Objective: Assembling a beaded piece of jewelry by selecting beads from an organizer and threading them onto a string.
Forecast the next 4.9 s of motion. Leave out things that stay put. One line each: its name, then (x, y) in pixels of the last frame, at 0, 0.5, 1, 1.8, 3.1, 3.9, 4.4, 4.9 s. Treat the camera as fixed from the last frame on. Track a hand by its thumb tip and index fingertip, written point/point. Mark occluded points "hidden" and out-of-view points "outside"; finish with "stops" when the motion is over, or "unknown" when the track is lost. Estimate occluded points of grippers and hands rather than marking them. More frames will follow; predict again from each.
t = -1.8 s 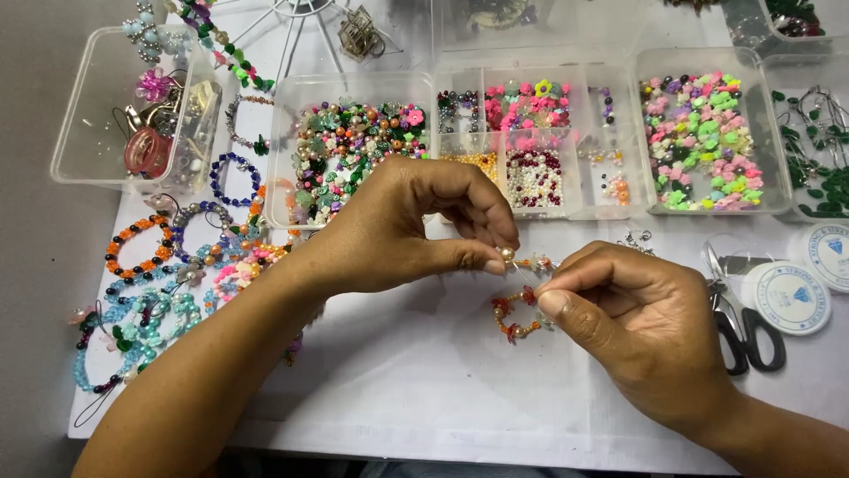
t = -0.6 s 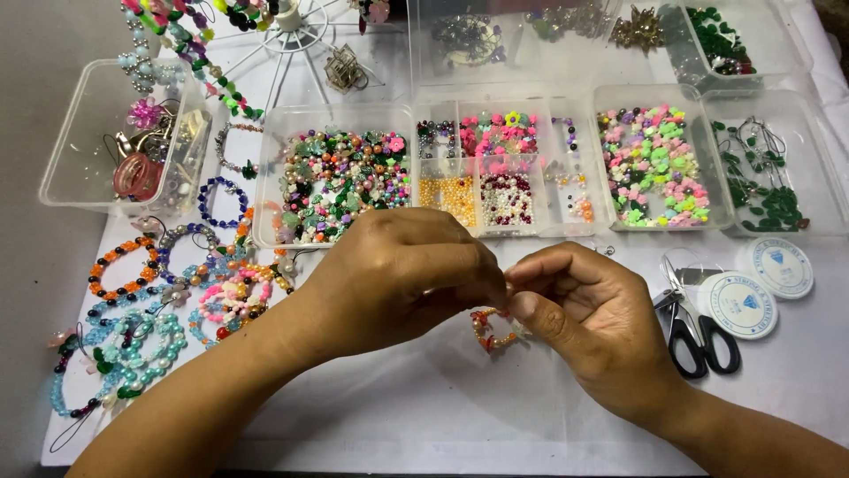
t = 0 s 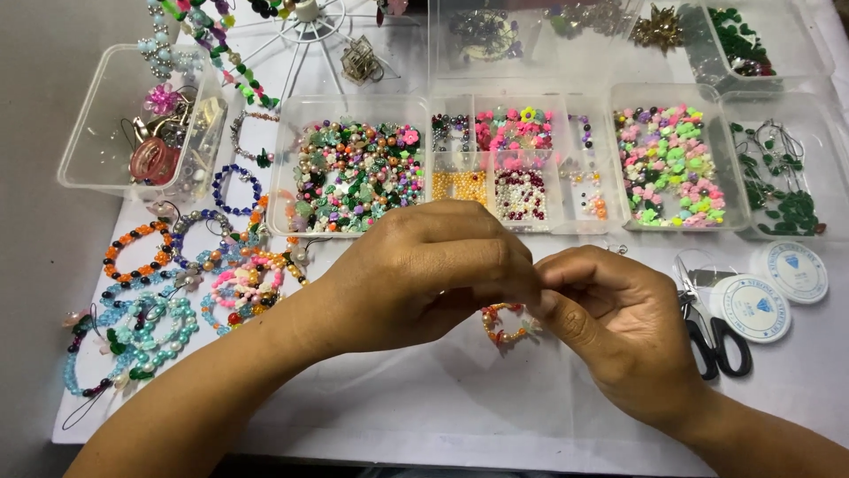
orange and pink beaded strand: (507, 319) (510, 305) (509, 303) (501, 301) (498, 298) (510, 299) stops
small clear bead: hidden hidden hidden hidden hidden (499, 246) (505, 259) (509, 266)
left hand: (518, 278)/(535, 295) (523, 272)/(520, 280) (517, 262)/(507, 270) (391, 143)/(388, 138) (292, 153)/(304, 182) (496, 248)/(502, 249) (497, 254)/(512, 263) (500, 263)/(511, 268)
right hand: (538, 299)/(531, 291) (538, 295)/(537, 294) (546, 292)/(541, 289) (562, 278)/(556, 276) (548, 290)/(542, 290) (537, 289)/(538, 282) (531, 294)/(528, 289) (529, 296)/(525, 293)

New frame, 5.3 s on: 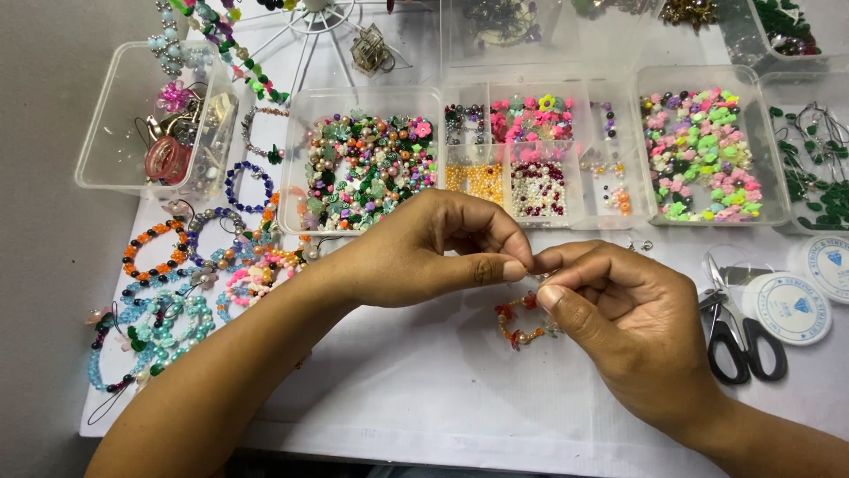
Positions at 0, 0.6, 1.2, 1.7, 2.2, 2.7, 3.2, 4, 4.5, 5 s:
orange and pink beaded strand: (527, 303) (528, 305) (525, 308) (525, 308) (520, 293) (524, 289) (531, 283) (528, 282) (519, 300) (522, 318)
translucent pink flower bead: hidden hidden hidden hidden hidden hidden hidden hidden (513, 256) (516, 289)
left hand: (520, 270)/(528, 274) (541, 289)/(542, 278) (552, 278)/(557, 282) (555, 281)/(554, 288) (468, 153)/(471, 141) (509, 96)/(534, 107) (511, 110)/(540, 124) (513, 86)/(520, 94) (513, 263)/(515, 242) (525, 307)/(529, 290)
right hand: (547, 298)/(545, 292) (571, 286)/(550, 253) (571, 297)/(570, 283) (567, 311)/(570, 296) (591, 298)/(591, 292) (503, 392)/(502, 392) (503, 380)/(505, 382) (512, 372)/(511, 370) (542, 314)/(536, 314) (532, 306)/(531, 313)

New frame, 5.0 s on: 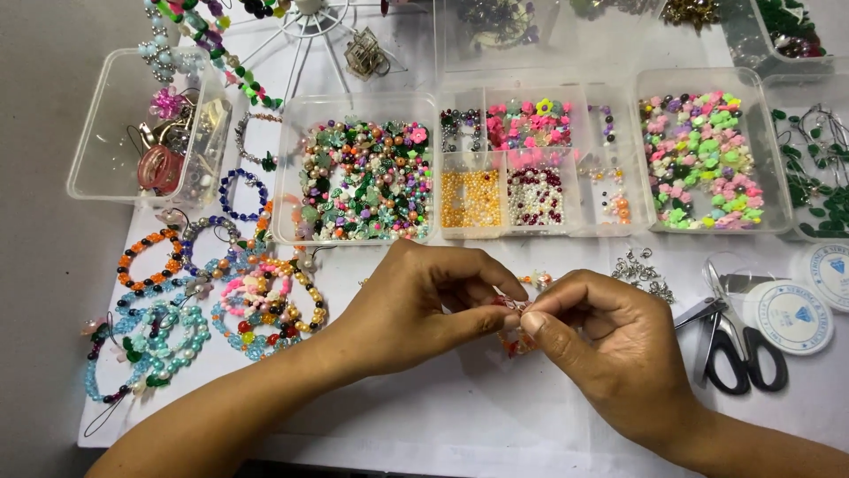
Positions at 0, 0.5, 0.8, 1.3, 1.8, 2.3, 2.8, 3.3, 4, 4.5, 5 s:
orange and pink beaded strand: (517, 332) (520, 301) (519, 295) (520, 290) (515, 325) (525, 343) (501, 335) (465, 309) stops
translucent pink flower bead: (511, 305) (502, 317) (500, 322) (498, 322) (520, 313) (537, 319) hidden hidden hidden hidden hidden
left hand: (520, 323)/(524, 306) (513, 346)/(512, 307) (516, 364)/(514, 326) (519, 361)/(519, 328) (512, 313)/(526, 298) (528, 312)/(512, 296) (387, 314)/(390, 314) (360, 312)/(362, 313) (347, 321)/(347, 328) (359, 317)/(357, 322) (355, 324)/(358, 321)
right hand: (528, 321)/(527, 327) (517, 323)/(522, 333) (515, 326)/(525, 337) (512, 329)/(522, 338) (524, 317)/(528, 322) (559, 308)/(550, 287) (532, 323)/(532, 303) (535, 301)/(538, 287) (461, 447)/(463, 440) (461, 445)/(461, 440) (525, 353)/(535, 349)

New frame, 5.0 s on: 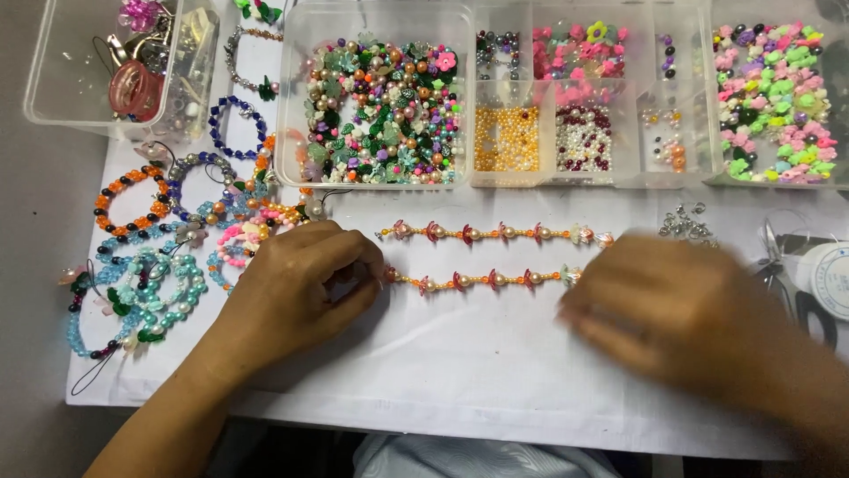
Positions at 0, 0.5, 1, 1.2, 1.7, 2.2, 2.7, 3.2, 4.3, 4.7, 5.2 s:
orange and pink beaded strand: (501, 266) (498, 263) (494, 260) (494, 261) (492, 262) (479, 268) (430, 281) (450, 288) (509, 255) (500, 254) (500, 254)
left hand: (373, 278)/(378, 276) (375, 280)/(378, 277) (384, 274)/(383, 277) (385, 275)/(382, 275) (366, 276)/(366, 266) (361, 264)/(354, 261) (406, 270)/(400, 265) (437, 249)/(428, 246) (339, 54)/(345, 23) (323, 53)/(333, 46) (357, 74)/(361, 80)
right hand: (565, 315)/(576, 310) (565, 284)/(571, 264) (575, 276)/(580, 265) (578, 274)/(580, 265) (572, 286)/(571, 259) (558, 294)/(557, 265) (416, 293)/(420, 253) (436, 249)/(452, 247) (496, 326)/(498, 313) (503, 308)/(515, 296) (497, 308)/(511, 298)

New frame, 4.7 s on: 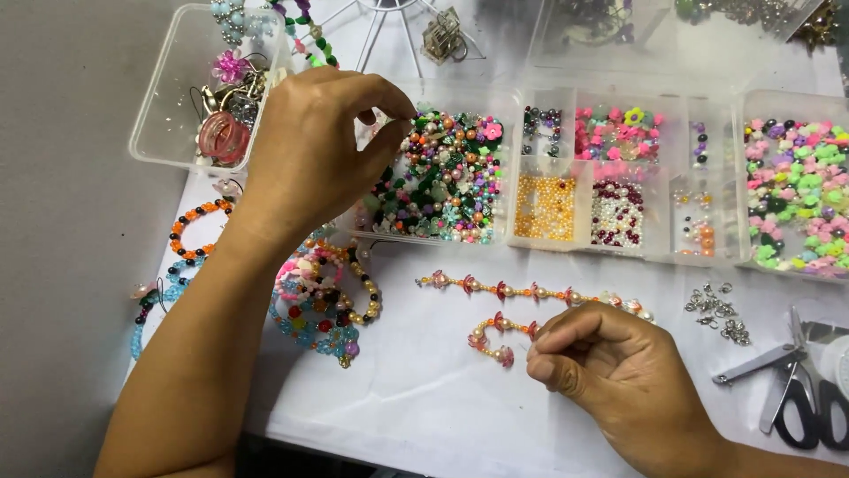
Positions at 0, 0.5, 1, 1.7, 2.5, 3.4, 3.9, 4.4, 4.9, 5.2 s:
orange and pink beaded strand: (533, 312) (533, 312) (535, 312) (575, 299) (545, 314) (539, 313) (542, 314) (543, 315) (543, 316) (545, 309)
left hand: (394, 124)/(405, 120) (415, 135)/(418, 140) (419, 138)/(407, 152) (530, 351)/(512, 344) (435, 187)/(431, 194) (424, 169)/(434, 175) (417, 181)/(437, 197) (419, 180)/(435, 197) (432, 181)/(438, 202) (486, 185)/(481, 187)
right hand: (533, 364)/(545, 354) (527, 364)/(541, 355) (529, 361)/(534, 350) (527, 363)/(537, 345) (503, 395)/(503, 396) (507, 405)/(503, 406) (506, 404)/(505, 407) (505, 406)/(504, 409) (504, 409)/(503, 412) (542, 380)/(543, 383)

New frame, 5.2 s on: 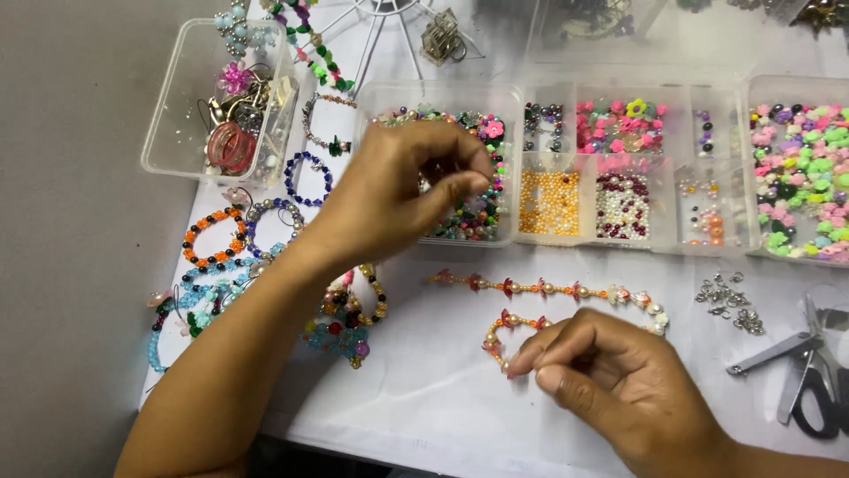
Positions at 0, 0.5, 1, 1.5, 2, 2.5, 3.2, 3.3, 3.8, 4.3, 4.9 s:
orange and pink beaded strand: (550, 303) (554, 315) (550, 317) (549, 321) (546, 330) (545, 337) (548, 339) (547, 339) (541, 311) (552, 307) (551, 306)
small golden pearl bead: hidden (556, 281) (559, 291) (562, 300) hidden hidden hidden hidden hidden hidden hidden
left hand: (487, 182)/(482, 185) (552, 277)/(561, 283) (556, 289)/(562, 293) (558, 298)/(565, 303) (560, 305)/(562, 302) (567, 320)/(564, 314) (573, 310)/(563, 314) (574, 311)/(562, 315) (469, 138)/(458, 139) (426, 151)/(467, 138) (422, 157)/(461, 140)
right hand: (549, 374)/(551, 377) (584, 321)/(583, 322) (575, 320)/(583, 338) (571, 317)/(582, 338) (565, 317)/(571, 329) (568, 319)/(551, 299) (569, 331)/(557, 318) (562, 331)/(552, 324) (569, 351)/(571, 338) (527, 394)/(525, 391) (514, 396)/(513, 395)

